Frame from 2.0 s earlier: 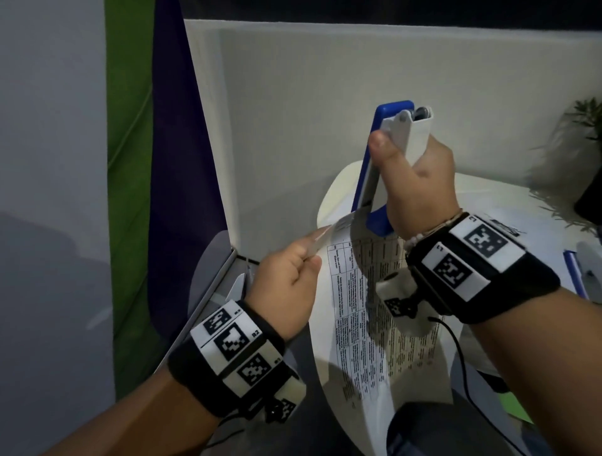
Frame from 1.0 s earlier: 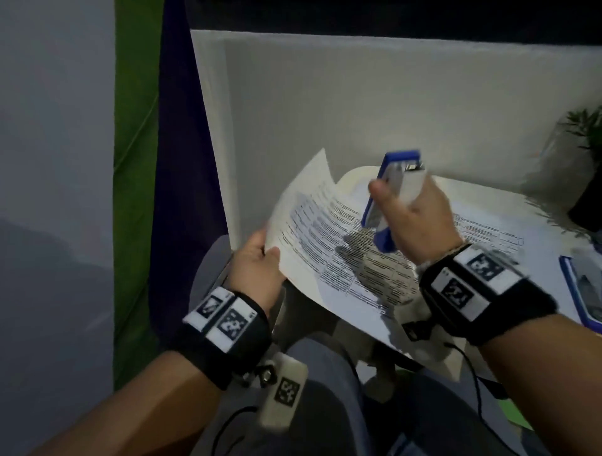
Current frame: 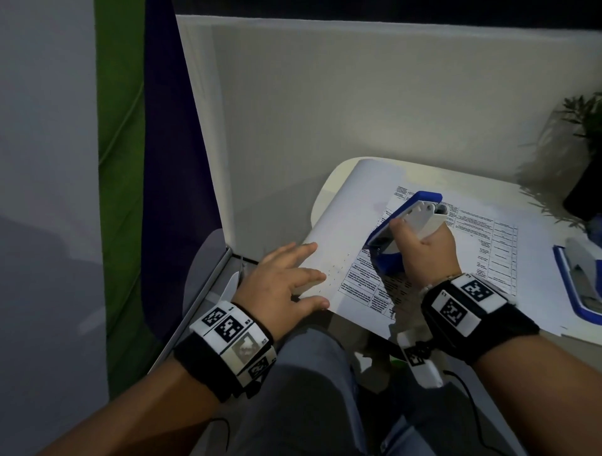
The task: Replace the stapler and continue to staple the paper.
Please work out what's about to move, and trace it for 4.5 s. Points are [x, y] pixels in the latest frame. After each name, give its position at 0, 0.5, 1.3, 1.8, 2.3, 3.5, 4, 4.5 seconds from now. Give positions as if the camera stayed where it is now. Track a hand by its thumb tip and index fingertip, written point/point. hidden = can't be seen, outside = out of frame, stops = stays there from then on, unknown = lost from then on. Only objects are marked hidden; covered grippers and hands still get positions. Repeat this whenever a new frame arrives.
blue and white stapler: [406, 226] [401, 221] [357, 170] [367, 167] [442, 114] [369, 182] [358, 189] [355, 188]
set of printed paper sheets: [376, 259] [363, 251] [353, 316] [368, 322] [314, 233] hidden hidden [263, 189]
left hand: [330, 303]/[326, 275] [316, 292]/[318, 248] [310, 250]/[315, 225] [318, 253]/[327, 228] [242, 224]/[223, 197] unknown
right hand: [395, 216]/[398, 226] [385, 205]/[390, 217] [334, 152]/[347, 159] [338, 138]/[353, 159] [423, 65]/[453, 73] [352, 161]/[360, 162] [332, 173]/[349, 167] [327, 177]/[350, 167]

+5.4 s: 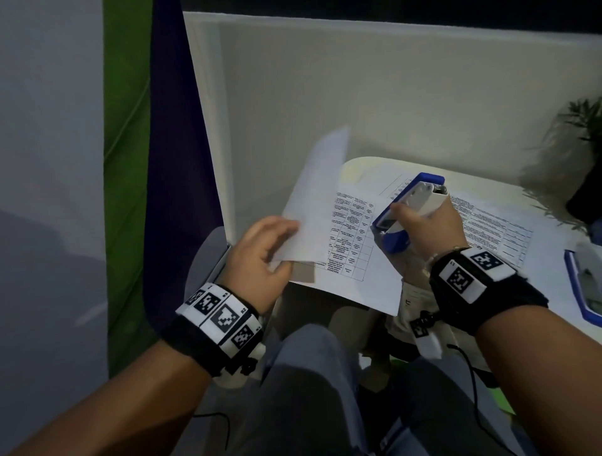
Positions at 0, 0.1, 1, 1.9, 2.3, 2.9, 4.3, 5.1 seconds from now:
blue and white stapler: [409, 207] [416, 210] [414, 222] [413, 222] [414, 222] [413, 223] [424, 224] [559, 78]
set of printed paper sheets: [334, 230] [328, 234] [179, 179] [200, 234] [181, 225] [235, 268] [254, 320] hidden
left hand: [286, 258]/[299, 223] [280, 253]/[276, 216] [97, 192]/[105, 204] [147, 243]/[152, 222] [123, 241]/[131, 218] [199, 274]/[205, 262] [351, 211]/[329, 210] [362, 161]/[379, 132]
right hand: [393, 204]/[405, 197] [399, 206]/[411, 202] [428, 193]/[426, 210] [422, 196]/[424, 212] [424, 197]/[423, 209] [419, 195]/[421, 213] [438, 192]/[427, 201] outside/[525, 54]

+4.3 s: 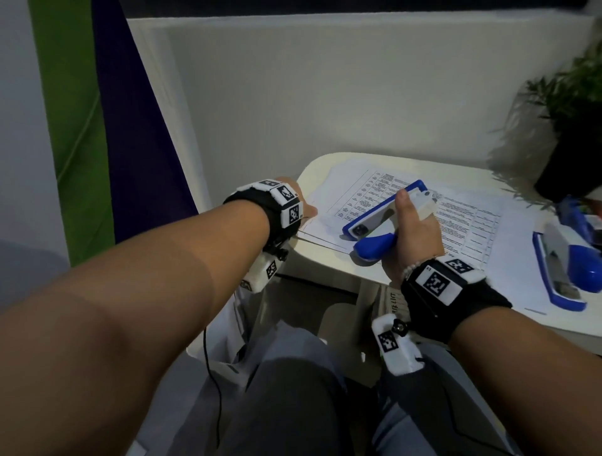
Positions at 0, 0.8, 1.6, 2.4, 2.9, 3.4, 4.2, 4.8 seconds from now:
blue and white stapler: [386, 220] [469, 64] [324, 134] [448, 93] [389, 216] [393, 168] [298, 153] [313, 145]
set of printed paper sheets: [423, 214] [369, 253] [329, 334] [298, 194] [339, 235] [301, 227] [293, 325] [287, 297]
left hand: [318, 212]/[296, 212] [303, 164]/[315, 132] [343, 229]/[318, 187] [216, 144]/[202, 125] [248, 262]/[277, 237] [234, 204]/[227, 192] [297, 225]/[269, 194] [280, 235]/[273, 193]
right hand: [395, 186]/[388, 196] outside/[443, 39] [304, 74]/[325, 117] [469, 3]/[469, 41] [379, 190]/[394, 196] [383, 115]/[381, 135] [278, 100]/[296, 131] [305, 90]/[316, 117]

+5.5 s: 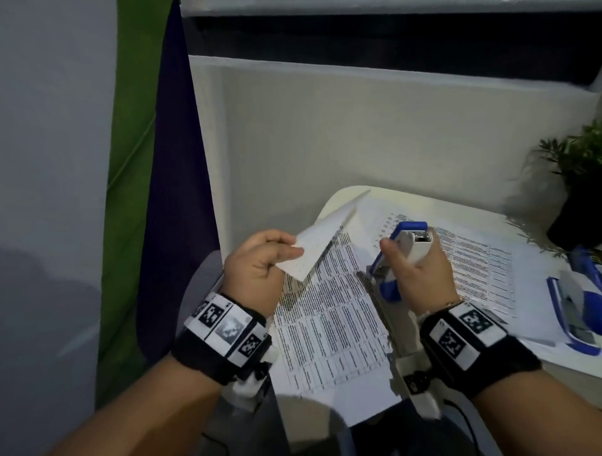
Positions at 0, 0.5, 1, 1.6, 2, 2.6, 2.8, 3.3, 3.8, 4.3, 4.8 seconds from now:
blue and white stapler: [402, 254] [411, 234] [390, 183] [383, 193] [452, 193] [404, 256] [402, 256] [389, 172] [373, 186] [378, 177] [423, 202]
set of printed paper sheets: [329, 310] [338, 312] [339, 321] [338, 341] [318, 240] [359, 272] [358, 272] [351, 314] [348, 317] [331, 302] [348, 272]
left hand: [285, 259]/[300, 243] [289, 234]/[295, 223] [327, 246]/[337, 231] [348, 260]/[344, 237] [247, 206]/[240, 198] [297, 284]/[318, 261] [299, 269]/[316, 252] [319, 239]/[313, 249] [373, 271]/[346, 218] [312, 245]/[316, 226] [294, 241]/[306, 222]
right hand: [379, 237]/[402, 230] [385, 218]/[399, 213] [393, 134]/[391, 155] [375, 152]/[377, 173] [472, 153]/[461, 163] [381, 233]/[408, 227] [380, 234]/[395, 231] [380, 127]/[373, 145] [360, 145]/[366, 165] [376, 133]/[381, 157] [416, 155]/[428, 174]

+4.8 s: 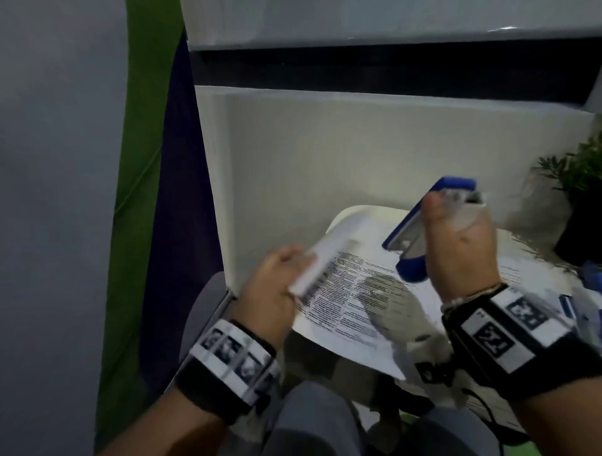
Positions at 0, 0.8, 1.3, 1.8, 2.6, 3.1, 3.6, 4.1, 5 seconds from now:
blue and white stapler: [431, 226] [422, 261] [390, 267] [389, 268] [455, 272] [454, 282] [460, 262] [391, 189] [286, 206]
set of printed paper sheets: [357, 296] [299, 294] [202, 285] [222, 328] hidden hidden hidden hidden hidden
set of printed paper sheets: [436, 274] [436, 274] [436, 274] [436, 274] [436, 274] [452, 270] [409, 255] [371, 299] [266, 377]
left hand: [301, 265]/[313, 246] [223, 254]/[236, 225] [170, 287]/[181, 260] [208, 331]/[206, 325] [357, 270]/[328, 262] [356, 268]/[359, 250] [338, 226]/[348, 210] [319, 248]/[319, 240] [302, 272]/[285, 273]
right hand: [421, 181]/[433, 197] [427, 231]/[425, 244] [400, 236]/[397, 250] [396, 241]/[392, 250] [480, 241]/[469, 253] [469, 252]/[464, 267] [504, 223]/[450, 233] [374, 147]/[374, 166] [264, 158]/[274, 190]

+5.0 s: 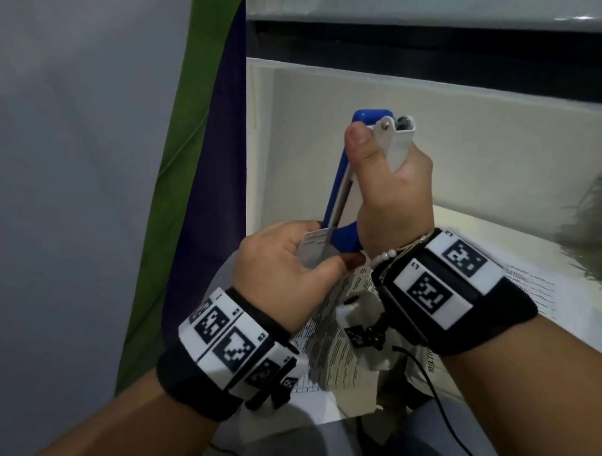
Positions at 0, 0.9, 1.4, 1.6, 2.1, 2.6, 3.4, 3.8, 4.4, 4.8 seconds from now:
blue and white stapler: [365, 177] [438, 194] [420, 176] [397, 189] [372, 189] [449, 179] [438, 180] [431, 182] [378, 203] [374, 198]
set of printed paper sheets: [334, 343] [346, 320] [349, 320] [350, 324] [335, 331] [340, 316] [349, 309] [351, 314] [335, 335] [331, 336]
left hand: [362, 249]/[342, 249] [323, 250]/[327, 250] [339, 243]/[343, 232] [351, 242]/[341, 218] [376, 265]/[362, 232] [309, 245]/[332, 235] [321, 237]/[332, 215] [331, 239]/[347, 218] [376, 265]/[356, 220] [366, 263]/[349, 216]
right hand: [350, 123]/[357, 158] [457, 148]/[448, 161] [427, 122]/[427, 144] [392, 137]/[395, 167] [360, 136]/[368, 171] [481, 125]/[468, 147] [453, 129]/[445, 148] [439, 126]/[428, 152] [364, 154]/[367, 175] [361, 152]/[364, 171]

